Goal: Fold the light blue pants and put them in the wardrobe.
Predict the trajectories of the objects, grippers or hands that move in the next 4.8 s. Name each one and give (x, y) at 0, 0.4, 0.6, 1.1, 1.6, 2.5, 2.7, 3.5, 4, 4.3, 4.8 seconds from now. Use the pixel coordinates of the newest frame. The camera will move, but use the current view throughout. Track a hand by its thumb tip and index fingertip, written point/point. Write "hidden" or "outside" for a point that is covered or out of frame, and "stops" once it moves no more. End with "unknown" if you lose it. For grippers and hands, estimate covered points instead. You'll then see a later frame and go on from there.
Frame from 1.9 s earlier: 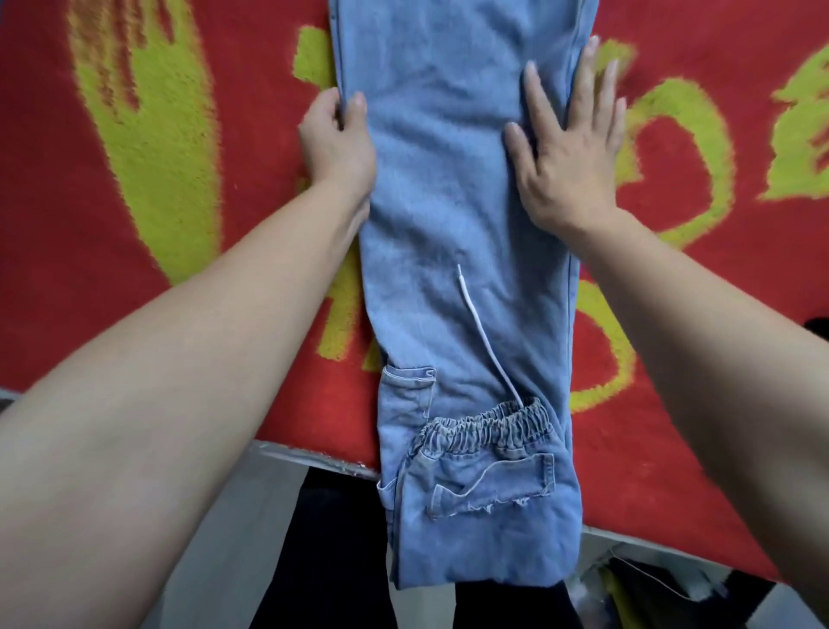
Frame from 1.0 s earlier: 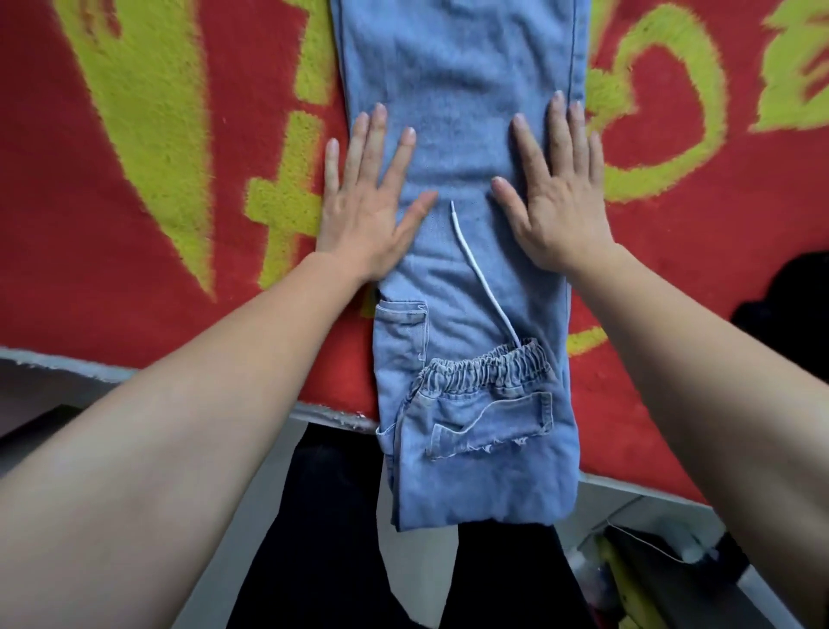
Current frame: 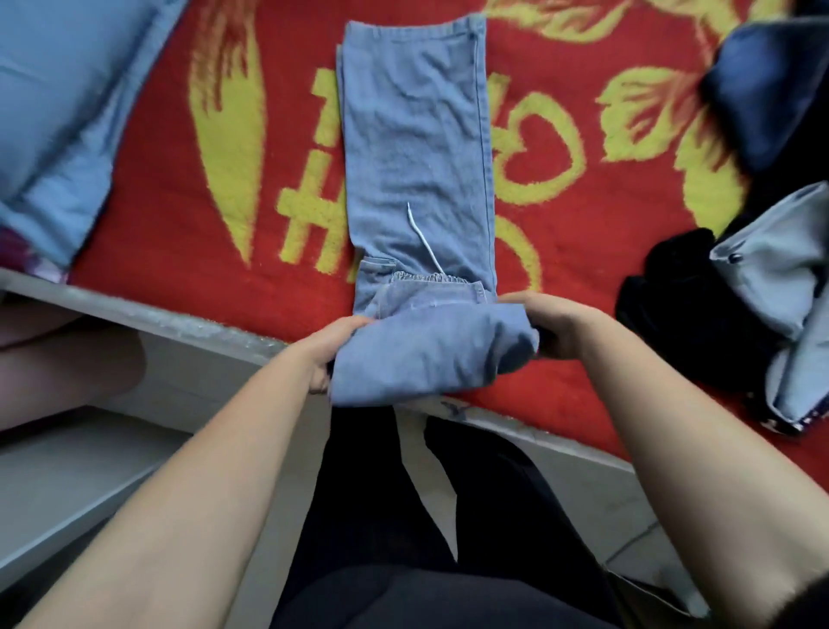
light blue denim pants: (425, 259) (417, 157) (415, 160) (414, 177) (416, 185) (418, 187) (420, 194) (411, 200) (407, 190) (407, 182) (411, 188)
left hand: (381, 329)/(391, 345) (347, 194)/(324, 202) (375, 227)/(336, 192) (397, 239)/(391, 202) (390, 240)/(391, 221) (423, 288)/(402, 228) (392, 313)/(403, 231) (355, 173)/(357, 162) (383, 204)/(369, 168) (383, 194)/(364, 149) (377, 183)/(366, 196)
right hand: (481, 311)/(486, 319) (493, 191)/(495, 197) (459, 238)/(468, 204) (447, 237)/(455, 190) (451, 234)/(463, 208) (448, 282)/(455, 221) (463, 303)/(456, 237) (468, 151)/(461, 150) (429, 220)/(446, 181) (428, 206)/(451, 166) (446, 162)/(454, 175)

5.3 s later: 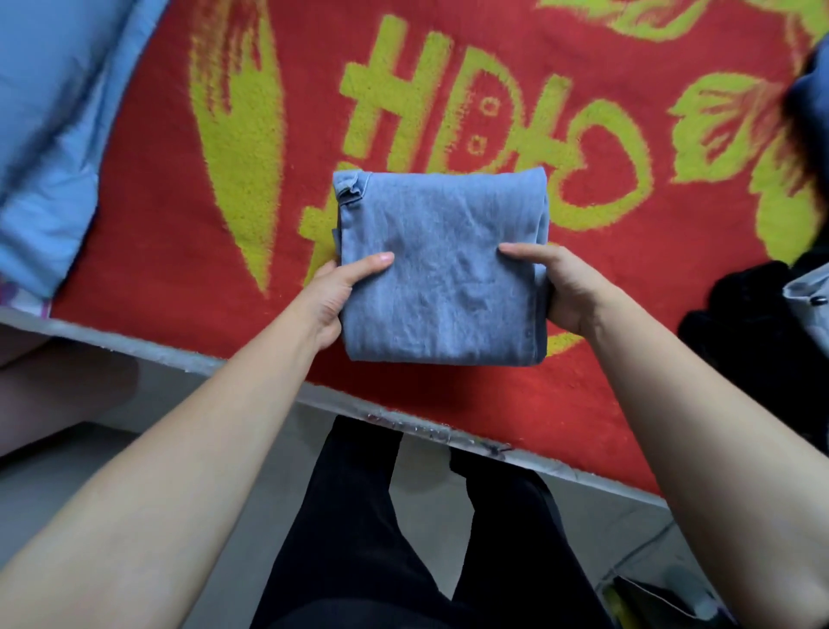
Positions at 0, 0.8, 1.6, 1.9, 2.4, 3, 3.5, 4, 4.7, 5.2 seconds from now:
light blue denim pants: (443, 266) outside hidden hidden hidden hidden hidden hidden hidden hidden

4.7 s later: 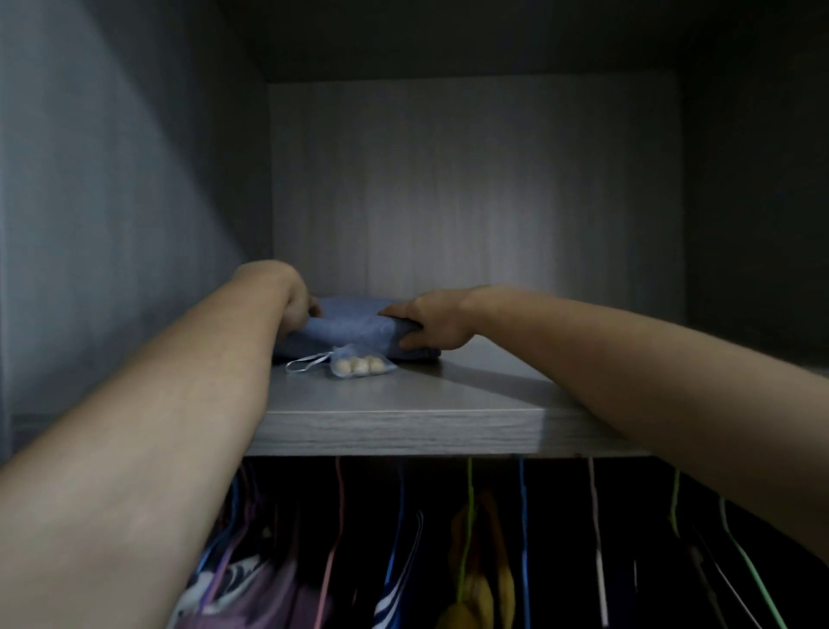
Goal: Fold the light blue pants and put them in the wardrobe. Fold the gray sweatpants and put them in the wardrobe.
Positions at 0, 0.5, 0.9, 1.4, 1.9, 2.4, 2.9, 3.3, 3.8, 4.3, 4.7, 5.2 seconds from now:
light blue denim pants: (356, 327) (332, 343) (332, 343) hidden hidden hidden hidden hidden hidden hidden hidden hidden
left hand: (272, 352)/(301, 328) (324, 251)/(331, 219) (435, 187)/(427, 128) unknown
right hand: (400, 339)/(383, 302) (398, 298)/(406, 267) (575, 252)/(588, 199) unknown

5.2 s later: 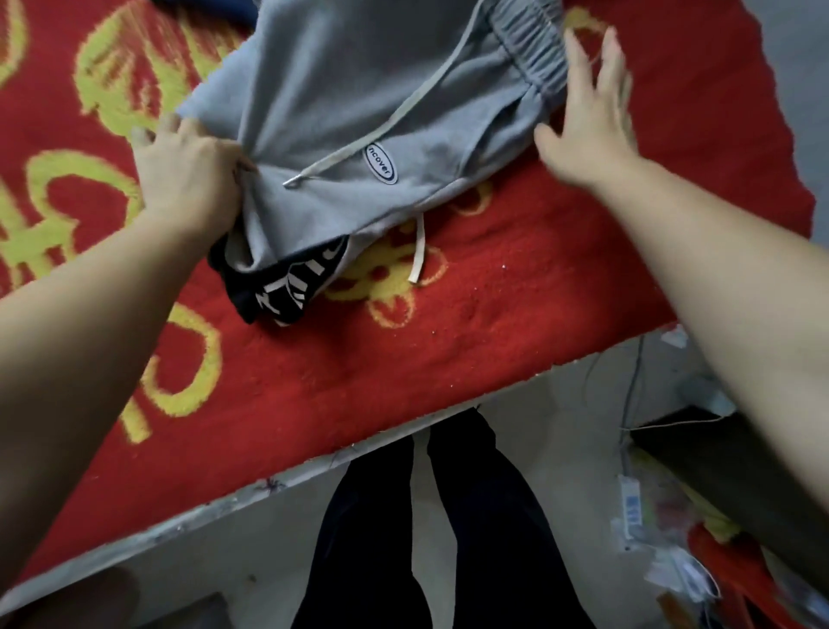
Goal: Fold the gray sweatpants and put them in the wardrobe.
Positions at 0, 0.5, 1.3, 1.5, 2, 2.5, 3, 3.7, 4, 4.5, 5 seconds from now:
gray sweatpants: (376, 117) (387, 135) (400, 163) (402, 160) (305, 4) hidden hidden outside outside hidden hidden
left hand: (237, 163)/(239, 162) (414, 216)/(408, 212) (508, 270)/(474, 245) (454, 301)/(461, 260) (26, 244)/(32, 194) unknown
right hand: (544, 128)/(578, 39) (468, 291)/(482, 284) (521, 122)/(541, 124) (552, 154)/(562, 153) outside unknown

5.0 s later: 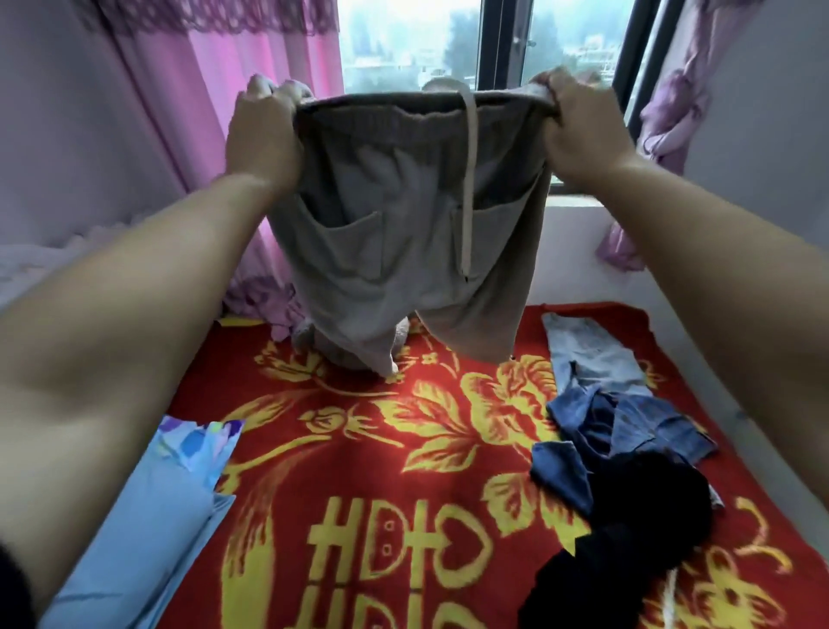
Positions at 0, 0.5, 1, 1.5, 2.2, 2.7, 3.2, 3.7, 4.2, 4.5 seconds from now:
gray sweatpants: (412, 233) (423, 444) (421, 551) outside outside outside outside outside (408, 614) outside
black garment: (622, 545) (622, 545) (622, 545) (622, 545) (622, 545) (573, 613) (597, 591) (602, 584) stops
left hand: (292, 125)/(301, 106) (349, 498)/(357, 482) outside outside outside outside outside outside outside outside
right hand: (554, 115)/(536, 91) (519, 483)/(504, 466) outside outside outside outside (529, 595)/(525, 589) (530, 577)/(535, 585) (456, 545)/(453, 546) (359, 547)/(361, 545)

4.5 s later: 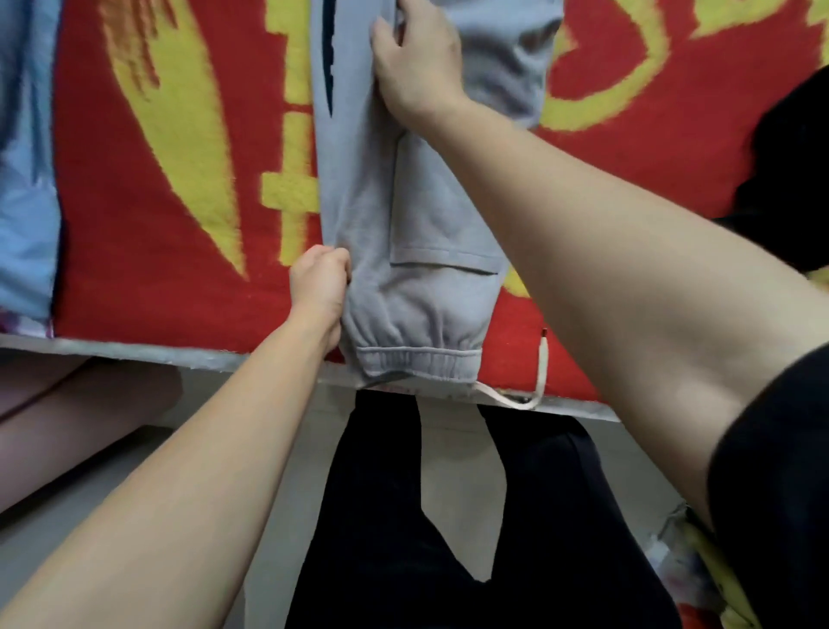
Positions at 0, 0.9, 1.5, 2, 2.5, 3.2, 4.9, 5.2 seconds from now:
gray sweatpants: (421, 195) (417, 221) (438, 222) (438, 191) (432, 174) (446, 113) (447, 37) (441, 6)
left hand: (346, 273)/(348, 266) (344, 253)/(330, 274) (366, 305)/(340, 291) (378, 124)/(372, 132) (341, 131)/(333, 144) outside outside outside
right hand: (380, 20)/(384, 22) (461, 248)/(489, 264) (489, 293)/(539, 254) outside outside outside outside outside

